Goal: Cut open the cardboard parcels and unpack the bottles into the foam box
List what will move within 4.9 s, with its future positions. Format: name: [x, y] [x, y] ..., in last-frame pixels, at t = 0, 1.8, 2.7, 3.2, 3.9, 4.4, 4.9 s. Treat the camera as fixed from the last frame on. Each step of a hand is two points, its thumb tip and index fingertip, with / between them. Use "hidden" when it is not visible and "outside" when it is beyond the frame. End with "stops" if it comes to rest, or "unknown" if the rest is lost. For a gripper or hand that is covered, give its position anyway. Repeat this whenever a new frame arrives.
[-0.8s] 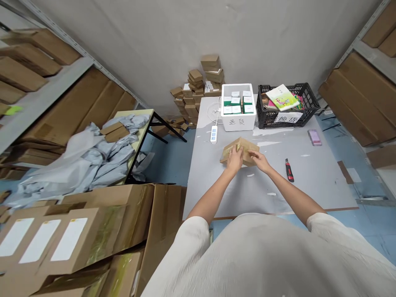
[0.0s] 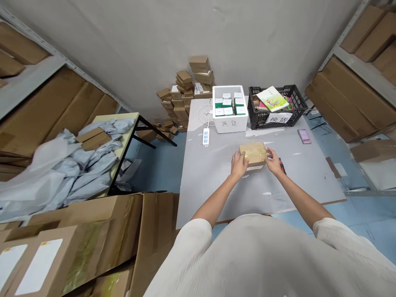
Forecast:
small taped cardboard parcel: [253, 155] [251, 165] stops
red and black utility knife: [282, 167] [282, 167] [283, 165] [283, 151] [246, 167] stops
right hand: [264, 157]/[266, 147] [268, 167]/[267, 162] [278, 170]/[283, 167] [280, 154]/[279, 155] [251, 168]/[250, 168] stops

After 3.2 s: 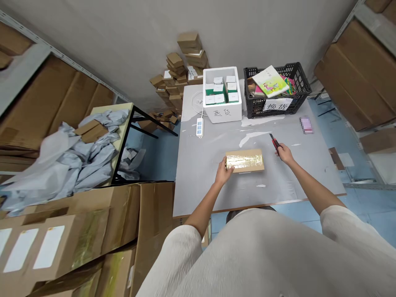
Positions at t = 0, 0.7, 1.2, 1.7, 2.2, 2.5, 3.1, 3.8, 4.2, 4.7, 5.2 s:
red and black utility knife: [276, 144] [237, 162] [237, 161] [237, 161] [237, 161] [236, 160] [237, 161] [254, 159] [268, 157] [276, 156] [276, 156]
left hand: [233, 166]/[226, 156] [230, 166]/[230, 158] [230, 167]/[230, 158] [230, 166]/[230, 158] [231, 166]/[230, 158] [231, 166]/[230, 157] [230, 166]/[230, 158] [229, 166]/[229, 158] [229, 165]/[228, 158] [232, 165]/[235, 158] [253, 170]/[254, 162]
right hand: [276, 146]/[275, 147] [241, 162]/[241, 162] [242, 162]/[241, 162] [241, 161]/[241, 161] [240, 161]/[241, 162] [238, 161]/[240, 161] [243, 160]/[244, 161] [262, 158]/[260, 160] [273, 156]/[271, 158] [280, 157]/[279, 157] [278, 158]/[276, 157]

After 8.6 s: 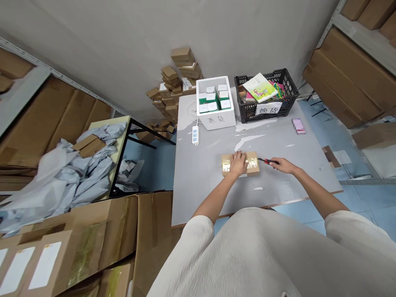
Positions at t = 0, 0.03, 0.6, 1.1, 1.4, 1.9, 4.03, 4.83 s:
small taped cardboard parcel: [240, 163] [240, 163] [240, 164] [240, 164] [240, 165] [240, 165] [232, 159] [231, 161]
red and black utility knife: [269, 162] [269, 162] [266, 165] [266, 164] [272, 157] [256, 151] [254, 157] [257, 156]
left hand: [246, 162]/[247, 155] [246, 163]/[247, 155] [247, 162]/[247, 154] [247, 162]/[247, 154] [247, 163]/[247, 155] [247, 172]/[244, 159] [232, 172]/[237, 156] [240, 170]/[241, 162]
right hand: [269, 164]/[269, 165] [269, 164]/[268, 165] [269, 168]/[263, 163] [267, 167]/[263, 161] [273, 162]/[270, 156] [256, 155]/[256, 153] [250, 158]/[252, 159] [258, 158]/[259, 158]

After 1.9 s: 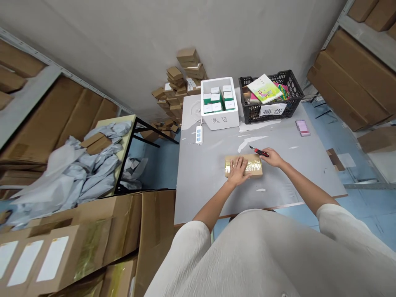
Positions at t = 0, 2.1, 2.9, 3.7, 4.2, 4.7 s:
small taped cardboard parcel: [243, 166] [236, 160] stops
red and black utility knife: [260, 152] [257, 158] [261, 157] [259, 158] [263, 165] [264, 160]
left hand: [250, 173]/[247, 160] [235, 173]/[240, 156] [243, 171]/[244, 162] [243, 171]/[244, 163] [243, 171]/[245, 162] [238, 160]/[240, 151]
right hand: [260, 156]/[259, 154] [253, 159]/[256, 160] [261, 160]/[262, 159] [260, 161]/[261, 160] [262, 168]/[264, 167] [263, 161]/[263, 161]

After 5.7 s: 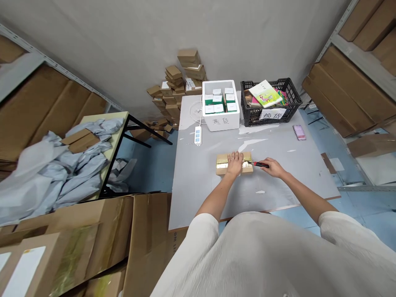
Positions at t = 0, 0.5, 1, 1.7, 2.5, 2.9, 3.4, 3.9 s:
small taped cardboard parcel: [235, 163] [234, 163] [235, 164] [235, 165] [235, 166] [237, 166] [243, 168] [243, 167]
red and black utility knife: [260, 164] [261, 164] [264, 163] [267, 156] [270, 166] [268, 164] [274, 176] [274, 176]
left hand: [242, 160]/[243, 153] [242, 161]/[243, 153] [242, 162]/[243, 155] [242, 163]/[243, 156] [239, 166]/[239, 157] [224, 167]/[222, 158] [232, 172]/[224, 158] [230, 175]/[226, 161]
right hand: [262, 167]/[258, 163] [262, 166]/[258, 162] [265, 166]/[262, 161] [268, 159]/[266, 154] [270, 171]/[272, 168] [264, 165]/[266, 161] [254, 166]/[252, 156] [256, 150]/[258, 151]

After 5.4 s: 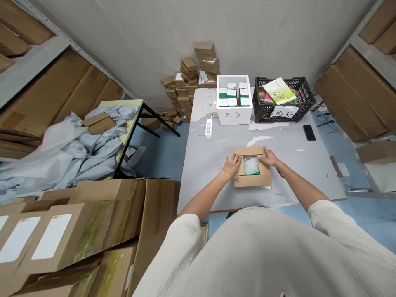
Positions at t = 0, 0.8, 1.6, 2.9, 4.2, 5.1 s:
green and white bottle carton: [251, 171] [251, 171] [251, 171] [251, 171] [235, 168] [237, 163]
left hand: [244, 181]/[244, 156] [240, 180]/[244, 160] [234, 176]/[234, 154] [236, 180]/[237, 154] stops
right hand: [259, 159]/[261, 147] [275, 157]/[275, 149] [269, 159]/[263, 150] [268, 159]/[264, 151] [241, 175]/[241, 170] [246, 170]/[244, 162]

